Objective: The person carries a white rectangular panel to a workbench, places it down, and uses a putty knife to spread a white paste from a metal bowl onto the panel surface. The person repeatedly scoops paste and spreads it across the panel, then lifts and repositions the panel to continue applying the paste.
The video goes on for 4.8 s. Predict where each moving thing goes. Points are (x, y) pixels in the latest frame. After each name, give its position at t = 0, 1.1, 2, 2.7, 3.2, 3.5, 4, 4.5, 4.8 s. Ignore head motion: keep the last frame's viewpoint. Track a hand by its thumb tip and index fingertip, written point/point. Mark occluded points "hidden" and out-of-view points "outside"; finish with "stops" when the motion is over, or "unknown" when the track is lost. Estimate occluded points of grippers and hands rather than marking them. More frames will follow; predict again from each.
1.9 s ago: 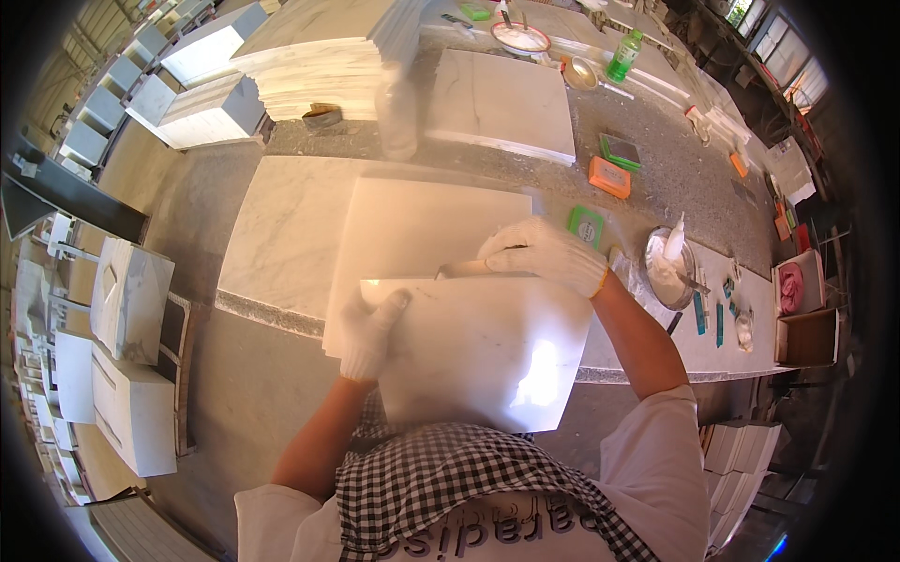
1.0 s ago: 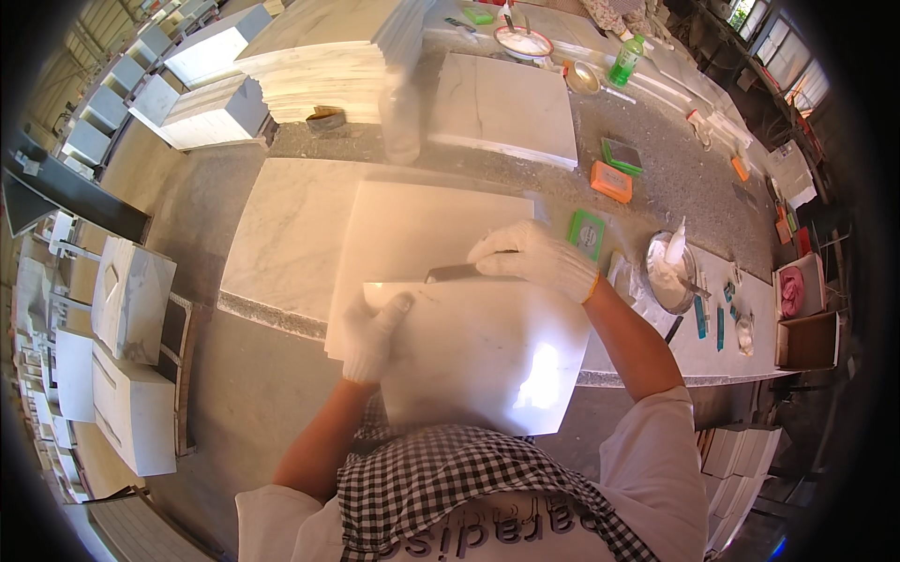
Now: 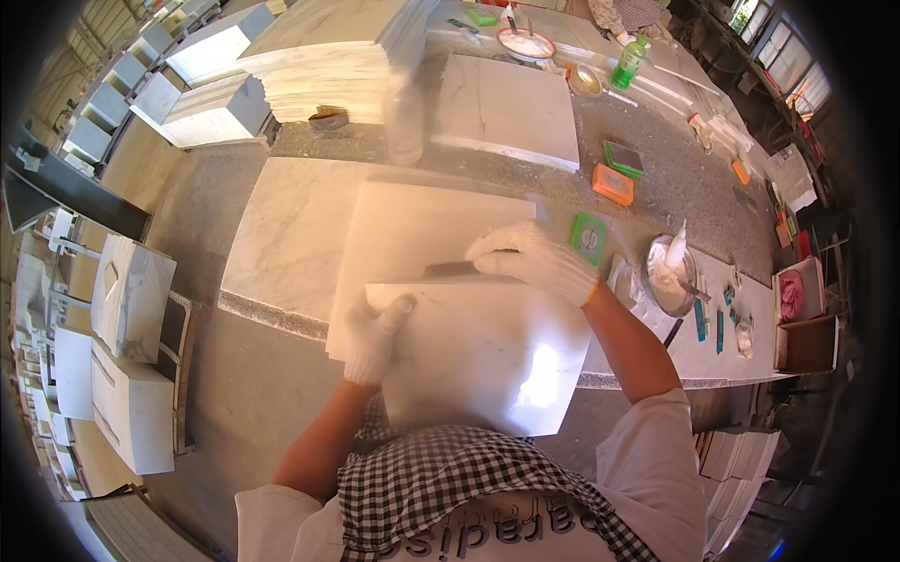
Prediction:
flat metal putty blade: (451, 268) (452, 285) (658, 252) (648, 283) (659, 276) (640, 250) (479, 260) (454, 272) (453, 275)
left hand: (408, 296)/(391, 280) (409, 297)/(397, 284) (393, 294)/(381, 305) (395, 286)/(385, 271) (394, 288)/(385, 287) (403, 292)/(387, 292) (408, 294)/(398, 290) stops
right hand: (485, 265)/(478, 259) (479, 275)/(479, 272) (661, 268)/(662, 262) (661, 290)/(657, 288) (669, 288)/(664, 289) (657, 264)/(647, 267) (510, 258)/(504, 260) (484, 270)/(481, 271) (483, 271)/(481, 270)

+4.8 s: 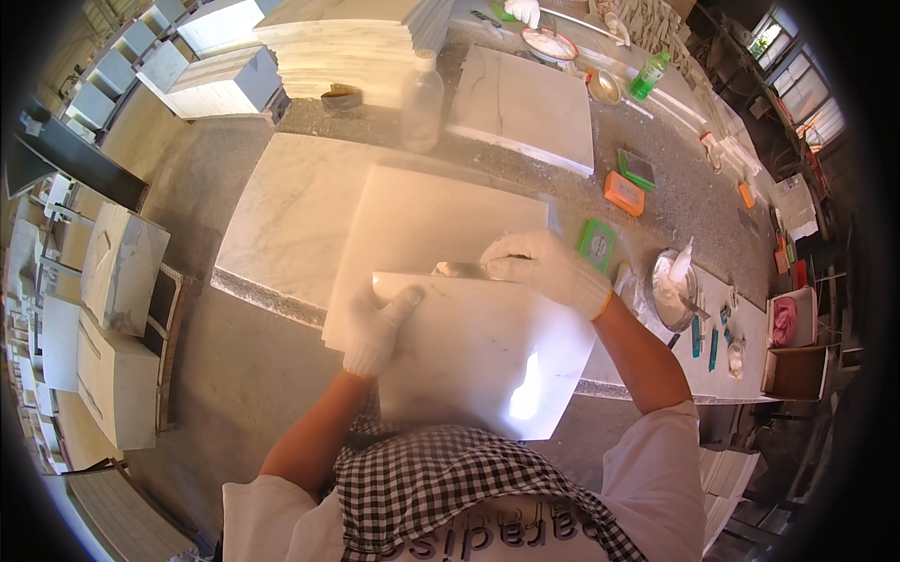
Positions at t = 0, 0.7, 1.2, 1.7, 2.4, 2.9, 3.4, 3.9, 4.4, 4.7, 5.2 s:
flat metal putty blade: (461, 270) (463, 271) (464, 271) (466, 271) (476, 270) (477, 273) (481, 272) (480, 272) (457, 297) (449, 296) (445, 287)
right hand: (493, 269)/(490, 267) (496, 269)/(489, 266) (496, 269)/(490, 266) (499, 269)/(494, 266) (508, 269)/(505, 266) (510, 273)/(505, 268) (513, 273)/(509, 267) (513, 272)/(509, 266) (505, 309)/(493, 298) (495, 312)/(484, 298) (493, 301)/(481, 292)

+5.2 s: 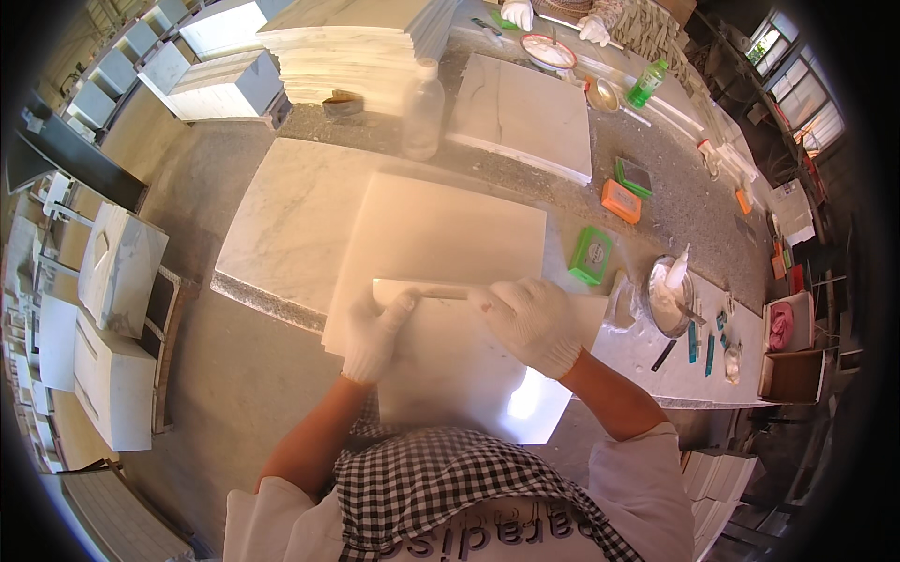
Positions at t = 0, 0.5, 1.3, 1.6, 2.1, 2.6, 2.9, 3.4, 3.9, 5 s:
flat metal putty blade: (444, 294) (443, 291) (443, 288) (443, 288) (448, 304) (465, 279) (447, 280) (449, 283) (420, 296) (412, 292)
left hand: (413, 293)/(404, 281) (411, 293)/(403, 285) (410, 292)/(405, 283) (411, 292)/(405, 284) (411, 293)/(405, 284) (415, 297)/(407, 283) (416, 296)/(408, 283) (417, 295)/(408, 281) (424, 309)/(406, 280) (423, 314)/(407, 282)
right hand: (491, 307)/(480, 298) (490, 304)/(481, 295) (490, 304)/(481, 296) (491, 305)/(480, 296) (497, 316)/(484, 307) (504, 292)/(495, 277) (500, 292)/(479, 275) (497, 298)/(481, 281) (468, 320)/(449, 297) (454, 321)/(442, 305)

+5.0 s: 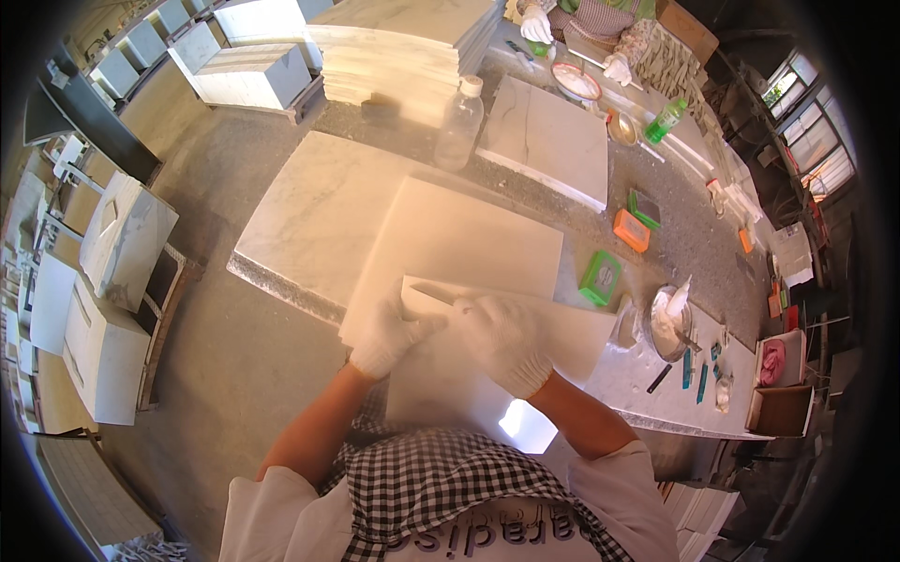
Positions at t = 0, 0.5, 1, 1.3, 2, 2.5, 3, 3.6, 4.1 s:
flat metal putty blade: (435, 294) (436, 290) (435, 289) (436, 289) (433, 293) (474, 257) (444, 277) (462, 277) (446, 276)
right hand: (471, 325)/(462, 308) (474, 322)/(464, 302) (476, 322)/(465, 300) (475, 322)/(466, 301) (475, 329)/(466, 304) (503, 265)/(501, 260) (475, 266)/(480, 267) (492, 268)/(492, 265) (479, 267)/(478, 266)

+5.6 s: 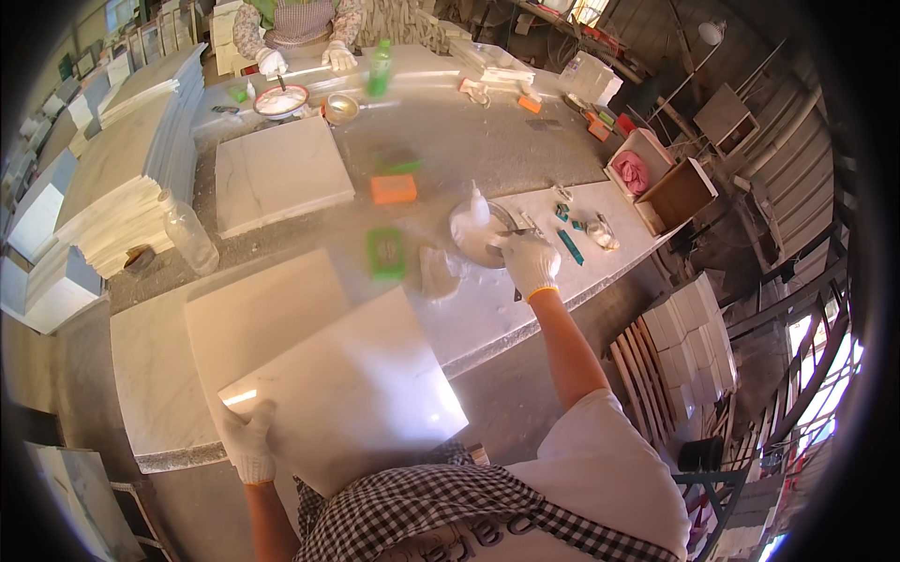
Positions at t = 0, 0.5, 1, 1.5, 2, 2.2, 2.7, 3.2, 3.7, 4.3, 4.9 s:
small white squeeze bottle: (478, 208) (479, 206) (480, 207) (396, 207) (255, 341) (242, 359) (243, 370) stops
left hand: (269, 400)/(238, 374) (269, 402)/(234, 372) (275, 407)/(261, 401) (280, 393)/(258, 376) stops
right hand: (503, 247)/(508, 245) (487, 226)/(498, 220) (481, 210)/(487, 198) (411, 210)/(413, 202) (283, 326)/(280, 309) (273, 343)/(271, 327) (274, 351)/(272, 335) stops

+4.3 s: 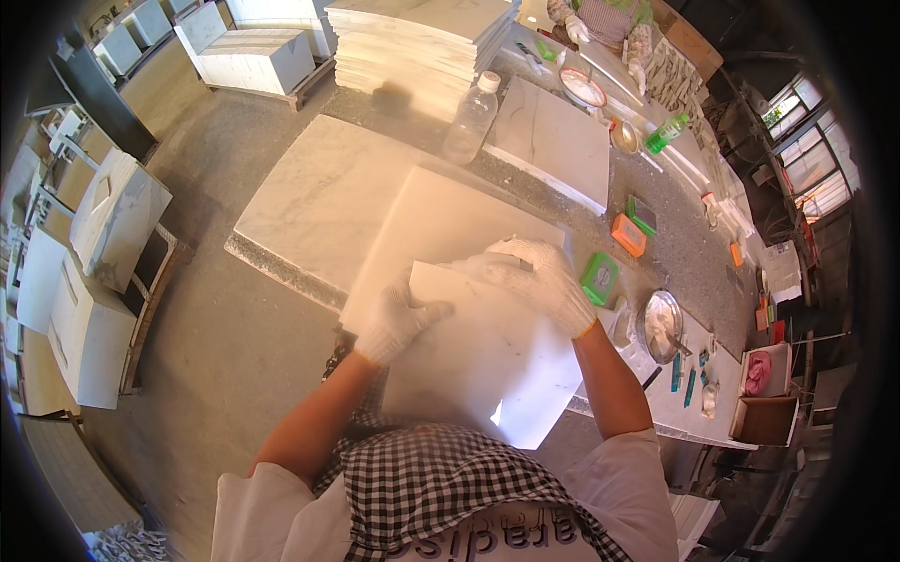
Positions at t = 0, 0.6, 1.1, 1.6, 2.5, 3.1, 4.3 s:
small white squeeze bottle: (474, 267) (474, 267) (474, 267) (474, 266) (478, 265) (480, 265) (504, 275)
right hand: (489, 272)/(488, 258) (488, 274)/(489, 257) (489, 273)/(491, 255) (488, 272)/(492, 256) (488, 272)/(492, 256) (492, 271)/(494, 257) (517, 284)/(518, 269)

